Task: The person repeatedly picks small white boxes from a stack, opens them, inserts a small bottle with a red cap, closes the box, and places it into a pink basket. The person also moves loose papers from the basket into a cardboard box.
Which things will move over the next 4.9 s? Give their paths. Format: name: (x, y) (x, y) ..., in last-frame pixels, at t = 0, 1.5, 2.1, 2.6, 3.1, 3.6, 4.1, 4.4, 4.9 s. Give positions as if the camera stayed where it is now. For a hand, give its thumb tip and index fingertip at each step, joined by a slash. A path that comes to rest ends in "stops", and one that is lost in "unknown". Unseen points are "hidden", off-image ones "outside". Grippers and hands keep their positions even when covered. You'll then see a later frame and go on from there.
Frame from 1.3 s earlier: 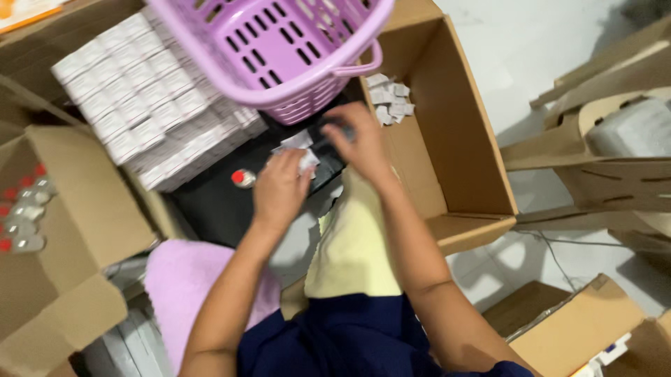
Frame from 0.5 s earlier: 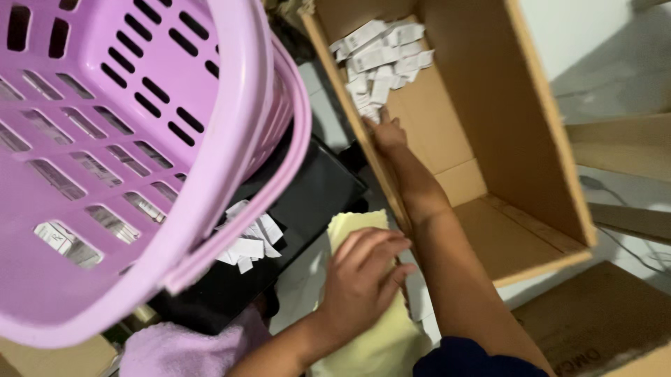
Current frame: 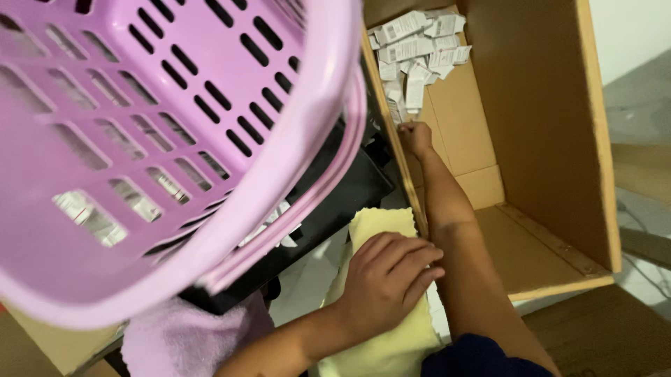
small white carton: (396, 110) hidden outside outside hidden hidden hidden hidden hidden
small red-capped bottle: (192, 254) (192, 254) (192, 254) (192, 254) (194, 262) (195, 269) (197, 277) (200, 270) (188, 282)
folded white paper leaflet: hidden hidden hidden hidden (210, 253) (237, 233) (235, 232) (221, 241) (199, 256)
left hand: (441, 273)/(435, 254) (250, 325)/(254, 312) (117, 300)/(110, 276) (150, 282)/(113, 267) (179, 300)/(143, 285) (176, 294)/(162, 277) (170, 304)/(170, 298) (175, 299)/(169, 284) (158, 316)/(130, 300)
right hand: (399, 126)/(397, 122) outside (183, 277)/(175, 273) (236, 249)/(218, 234) (214, 250)/(217, 241) (236, 225)/(238, 215) (237, 225)/(229, 220) (225, 238)/(216, 229) (215, 261)/(203, 256)

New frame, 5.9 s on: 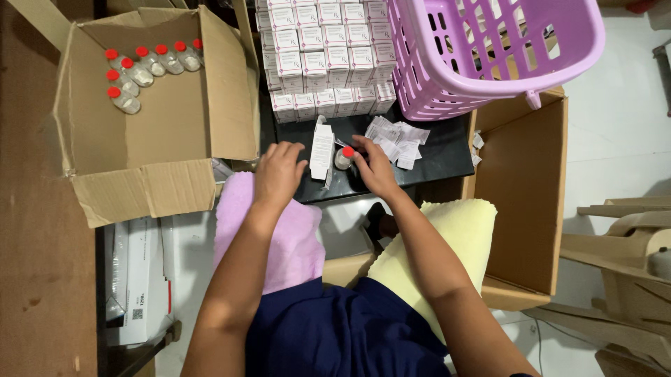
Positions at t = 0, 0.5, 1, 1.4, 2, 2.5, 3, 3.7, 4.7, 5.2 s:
small white carton: (322, 151) (322, 151) (322, 151) (322, 151) (322, 151) (322, 151) (322, 151) (318, 161) (333, 176) (332, 171)
folded white paper leaflet: (344, 143) (341, 143) (344, 140) (344, 142) (352, 158) (358, 162) (354, 153) (349, 141) hidden hidden
pink towel: (269, 232) (270, 234) (260, 235) (265, 230) (250, 235) stops
left hand: (304, 165)/(301, 149) (260, 170)/(254, 163) (201, 183)/(198, 175) (226, 183)/(217, 182) (345, 177)/(342, 149) (352, 170)/(346, 150) (356, 166)/(348, 154) (330, 163)/(317, 128) (333, 174)/(343, 146) (336, 172)/(334, 137)
right hand: (350, 157)/(354, 138) (341, 169)/(347, 143) (344, 166)/(349, 143) (345, 168)/(350, 144) (354, 169)/(357, 144) (359, 165)/(354, 152) (346, 179)/(359, 152) (344, 162)/(366, 139) (360, 156)/(358, 151) (360, 159)/(357, 151)

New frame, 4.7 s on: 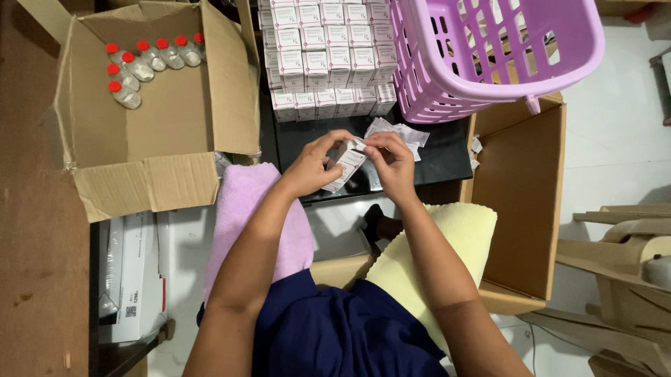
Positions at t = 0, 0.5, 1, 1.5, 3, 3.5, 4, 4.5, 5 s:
small white carton: (345, 164) (343, 161) (340, 162) (328, 154) (328, 146) (337, 154) (345, 149) (347, 146) (350, 148)
small red-capped bottle: hidden hidden hidden (361, 153) (379, 139) (393, 131) (379, 133) (382, 137) (359, 143)
folded white paper leaflet: hidden hidden hidden (353, 139) (369, 140) (381, 136) (366, 140) (368, 141) hidden
left hand: (341, 166)/(351, 138) (344, 164)/(343, 129) (340, 164)/(344, 128) (323, 143)/(321, 123) (360, 155)/(360, 126) (338, 163)/(353, 150) (354, 159)/(340, 138) (353, 160)/(351, 143) (354, 162)/(342, 147)
right hand: (368, 149)/(366, 144) (368, 151)/(364, 144) (361, 162)/(361, 152) (383, 140)/(387, 131) (367, 145)/(365, 139) (387, 137)/(384, 134) (375, 144)/(369, 138) (375, 144)/(376, 131) (353, 158)/(363, 133)

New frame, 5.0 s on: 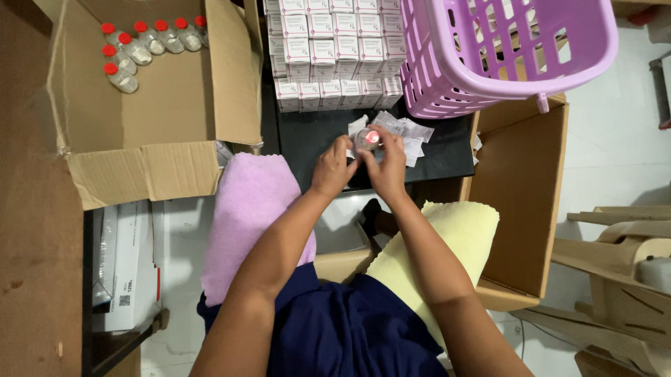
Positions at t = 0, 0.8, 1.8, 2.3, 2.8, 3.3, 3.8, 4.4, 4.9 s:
small white carton: (358, 143) (362, 153) (361, 145) (364, 147) (364, 151) (362, 152) (362, 147) (365, 143) (340, 127)
small red-capped bottle: (367, 139) (362, 155) hidden hidden hidden hidden hidden hidden hidden
left hand: (360, 158)/(349, 143) (360, 166)/(355, 147) (362, 160)/(354, 139) (362, 163)/(362, 146) (360, 149)/(362, 130) (358, 157)/(365, 139) (359, 158)/(365, 139) (354, 147)/(357, 128) (313, 132)/(306, 110)
right hand: (361, 154)/(372, 129) (365, 165)/(367, 158) (372, 152)/(366, 143) (375, 143)/(376, 140) (372, 148)/(377, 134) (371, 156)/(367, 146) (369, 156)/(369, 149) (366, 153)/(373, 142) (343, 140)/(349, 124)

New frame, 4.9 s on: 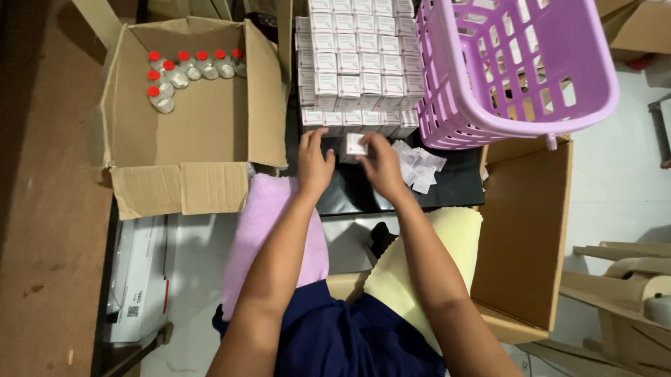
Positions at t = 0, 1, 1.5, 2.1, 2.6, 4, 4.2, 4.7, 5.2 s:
small white carton: (355, 147) (322, 132) stops
small white carton: hidden hidden hidden hidden hidden (503, 165) (503, 165) (504, 165) outside
small red-capped bottle: (160, 101) (160, 101) (160, 101) (285, 136) (372, 160) (368, 155) stops
left hand: (330, 150)/(324, 130) (320, 148)/(304, 129) (246, 69)/(233, 48) (168, 54)/(165, 65) (367, 157)/(367, 155) (534, 199)/(535, 191) (525, 177)/(527, 170) (512, 166)/(512, 160) (557, 186)/(559, 171)
right hand: (358, 158)/(364, 143) (328, 157)/(326, 135) (338, 162)/(337, 138) (354, 161)/(352, 143) (432, 161)/(433, 157) (479, 178)/(476, 178) (450, 193)/(451, 189) (455, 189)/(455, 187) (582, 173)/(600, 158)

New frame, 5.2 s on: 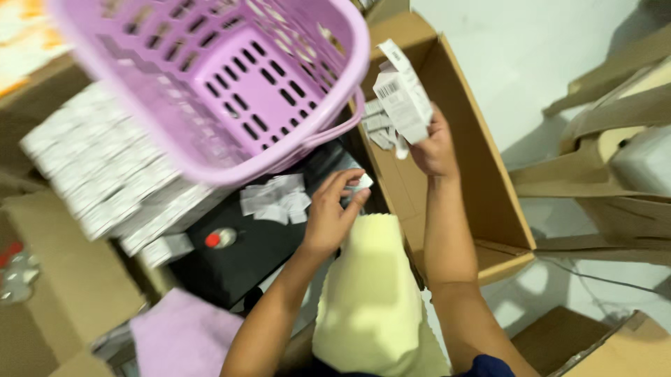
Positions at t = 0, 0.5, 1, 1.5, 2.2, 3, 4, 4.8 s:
small white carton: (403, 99) outside outside outside (141, 325) (149, 324) (161, 306) (161, 306)
small red-capped bottle: (221, 239) (221, 239) (221, 239) (221, 239) (221, 239) (221, 239) hidden (242, 247)
folded white paper leaflet: hidden hidden hidden hidden hidden hidden (223, 250) (238, 246)
left hand: (369, 188)/(364, 168) (170, 330)/(111, 300) (193, 304)/(153, 294) (192, 308)/(133, 308) (180, 318)/(132, 302) (191, 317)/(131, 310) (217, 266)/(220, 264) (228, 257)/(225, 249)
right hand: (407, 132)/(412, 104) (203, 274)/(192, 250) (185, 306)/(173, 298) (174, 308)/(171, 302) (208, 265)/(205, 255) (236, 240)/(235, 236) (232, 249)/(228, 245) (246, 252)/(233, 242)

